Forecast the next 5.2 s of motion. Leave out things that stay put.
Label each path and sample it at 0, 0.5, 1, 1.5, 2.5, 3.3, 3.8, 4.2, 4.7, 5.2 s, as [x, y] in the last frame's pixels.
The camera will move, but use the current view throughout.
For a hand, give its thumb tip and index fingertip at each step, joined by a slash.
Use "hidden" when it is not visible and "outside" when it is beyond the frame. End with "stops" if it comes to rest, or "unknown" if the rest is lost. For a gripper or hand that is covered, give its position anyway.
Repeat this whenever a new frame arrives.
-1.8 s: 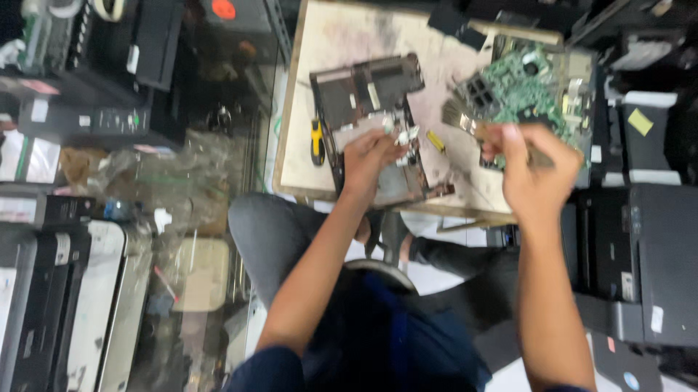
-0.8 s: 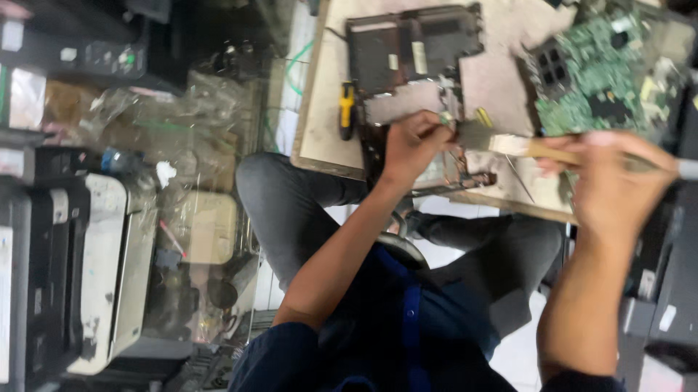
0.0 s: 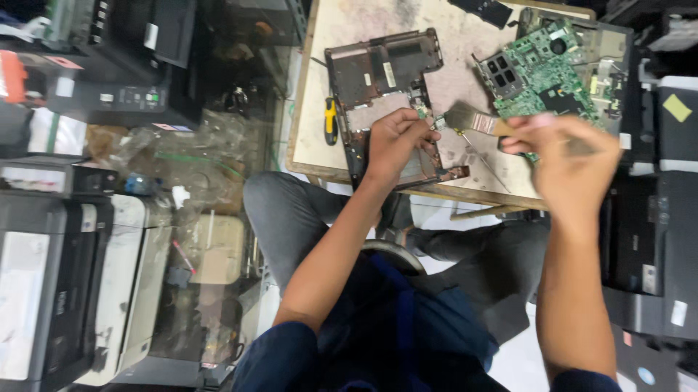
wooden-handled paintbrush: [515, 130] [504, 161] [546, 181] [591, 211] [512, 155] [458, 84] [460, 128] [490, 131] [491, 137] [508, 134]
small green circuit board: [428, 118] [441, 117] [465, 109] [484, 124] [427, 117] [385, 148] [403, 127] [422, 133] [429, 144] [428, 146]
left hand: [430, 121]/[423, 125] [440, 122]/[442, 112] [447, 127]/[456, 125] [460, 152]/[469, 148] [426, 122]/[427, 112] [378, 153]/[381, 134] [406, 131]/[404, 122] [414, 137]/[412, 133] [422, 149]/[420, 139] [420, 152]/[420, 139]
right hand: [534, 113]/[518, 133] [516, 158]/[497, 174] [580, 182]/[549, 191] [677, 240]/[639, 252] [524, 140]/[507, 156] [460, 94]/[450, 85] [481, 110]/[473, 127] [514, 115]/[507, 130] [507, 122]/[498, 138] [521, 122]/[509, 132]

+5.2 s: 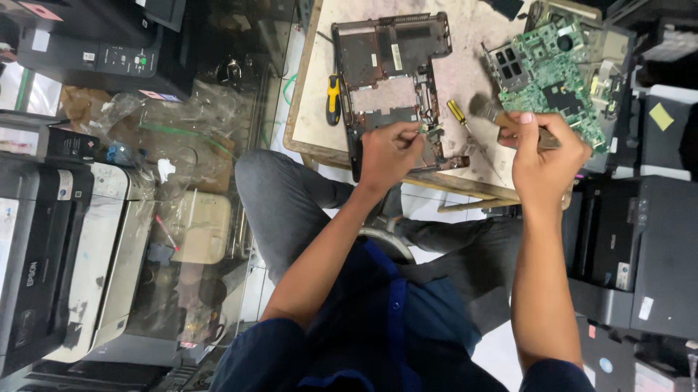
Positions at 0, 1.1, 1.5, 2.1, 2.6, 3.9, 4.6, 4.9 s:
wooden-handled paintbrush: [513, 123] [438, 11] [428, 8] [402, 31] [420, 43] [430, 45] [450, 88] [454, 94]
small green circuit board: [430, 132] [415, 97] [414, 97] [412, 98] [414, 98] [415, 93] [413, 89] [412, 88]
left hand: [421, 138]/[421, 124] [415, 102]/[411, 95] [411, 101]/[408, 98] [411, 100]/[408, 91] [412, 102]/[410, 75] [408, 100]/[406, 98] [404, 97]/[406, 92] [403, 96]/[406, 92]
right hand: [528, 111]/[514, 121] [437, 7]/[439, 13] outside/[427, 16] [408, 19]/[407, 33] [419, 18]/[415, 38] [433, 29]/[425, 45] [449, 71]/[443, 88] [457, 76]/[467, 100]

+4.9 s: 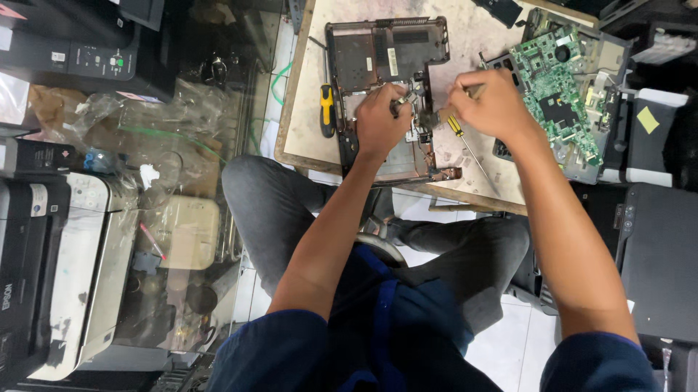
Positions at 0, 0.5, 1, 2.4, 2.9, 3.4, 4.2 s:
wooden-handled paintbrush: [449, 108] [460, 72] [484, 50] [442, 50] [478, 63] [505, 129] [497, 166]
small green circuit board: [406, 98] [401, 98] [412, 107] [429, 111] [429, 109] [399, 39] [454, 179]
left hand: [397, 106]/[399, 101] [398, 105]/[396, 103] [405, 114]/[401, 112] [418, 117]/[422, 100] [424, 117]/[429, 97] [387, 54]/[379, 71] [445, 189]/[449, 175]
right hand: [453, 90]/[462, 115] [462, 63]/[448, 77] [503, 27]/[486, 42] [450, 39]/[434, 47] [509, 52]/[489, 59] [530, 142]/[520, 139] [474, 172]/[488, 171]

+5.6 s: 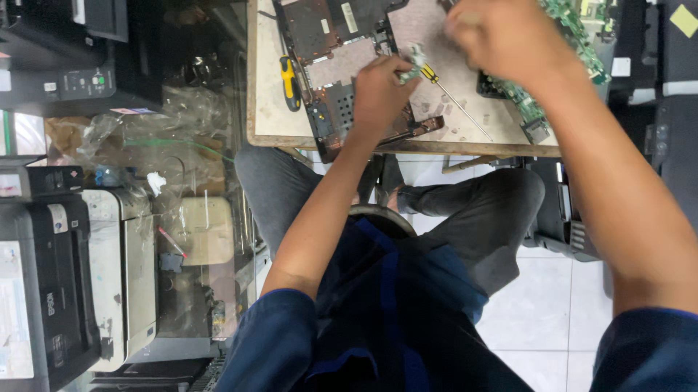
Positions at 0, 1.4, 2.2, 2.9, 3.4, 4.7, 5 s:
wooden-handled paintbrush: hidden [447, 28] [419, 48] [408, 70] [433, 74] [448, 81] [453, 77]
small green circuit board: [412, 65] [399, 39] [386, 63] [237, 20] [271, 20] stops
black laptop bottom case: [349, 63] [349, 63] [349, 63] [352, 62] [375, 64] [385, 70] [385, 66]
left hand: [420, 80]/[412, 69] [397, 55]/[394, 41] [387, 53]/[391, 50] [234, 19]/[237, 15] [268, 21]/[274, 22] [266, 23]/[276, 19] [254, 26]/[255, 11]
right hand: [468, 32]/[460, 33] [432, 44]/[428, 39] [394, 55]/[392, 57] [390, 76]/[411, 64] [423, 85]/[432, 70] [434, 90]/[444, 82] [433, 84]/[443, 79]

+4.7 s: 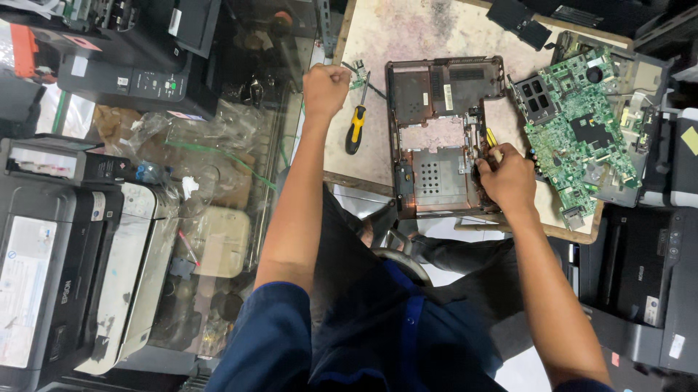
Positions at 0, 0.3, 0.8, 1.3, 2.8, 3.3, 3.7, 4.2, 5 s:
wooden-handled paintbrush: [496, 157] [503, 156] [498, 174] [491, 171] [499, 170] [510, 194] [519, 151] [505, 160] [544, 200]
screwdriver with thick yellow and black handle: [358, 122] [358, 122] [359, 122] [361, 124] [392, 140] [458, 150] [512, 147] [505, 151] [507, 152]
left hand: [343, 74]/[351, 72] [336, 76]/[341, 65] [369, 136]/[363, 116] [367, 144]/[361, 115] [388, 162]/[396, 129] [456, 174]/[455, 139] [456, 211]/[466, 188] [450, 201]/[439, 200] [445, 208]/[436, 200]
right hand: [482, 162]/[492, 157] [483, 158]/[492, 155] [484, 175]/[487, 174] [485, 175]/[489, 173] [483, 169]/[487, 158] [490, 161]/[489, 149] [501, 154]/[514, 155] [497, 162]/[512, 159] [497, 163]/[515, 161]

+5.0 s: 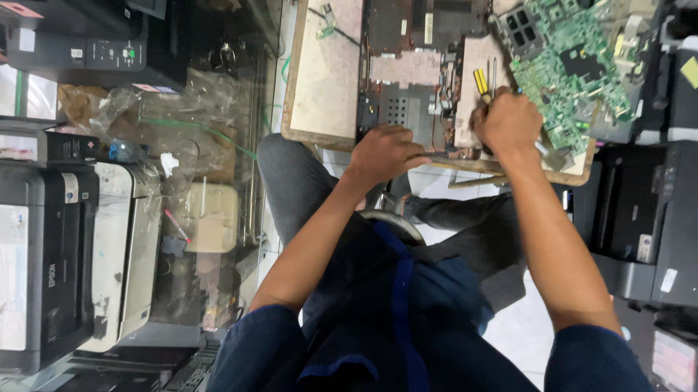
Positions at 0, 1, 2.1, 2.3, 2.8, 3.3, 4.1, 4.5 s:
wooden-handled paintbrush: [532, 144] [537, 145] [536, 153] [536, 142] [509, 109] [497, 119] [464, 100] [461, 101]
screwdriver with thick yellow and black handle: [493, 96] [491, 100] [496, 110] [499, 104] [504, 95] [490, 84] [509, 122] [509, 122]
left hand: [428, 160]/[419, 153] [429, 154]/[422, 149] [429, 155]/[422, 149] [429, 156]/[421, 149] [433, 150]/[423, 142] [366, 90]/[368, 82] [363, 109]/[372, 93] [371, 108]/[374, 98]
right hand: [482, 109]/[501, 105] [490, 108]/[495, 100] [486, 121]/[499, 93] [493, 118]/[497, 102] [496, 97]/[505, 83] [474, 88]/[487, 76] [448, 95]/[463, 99] [447, 96]/[463, 101]

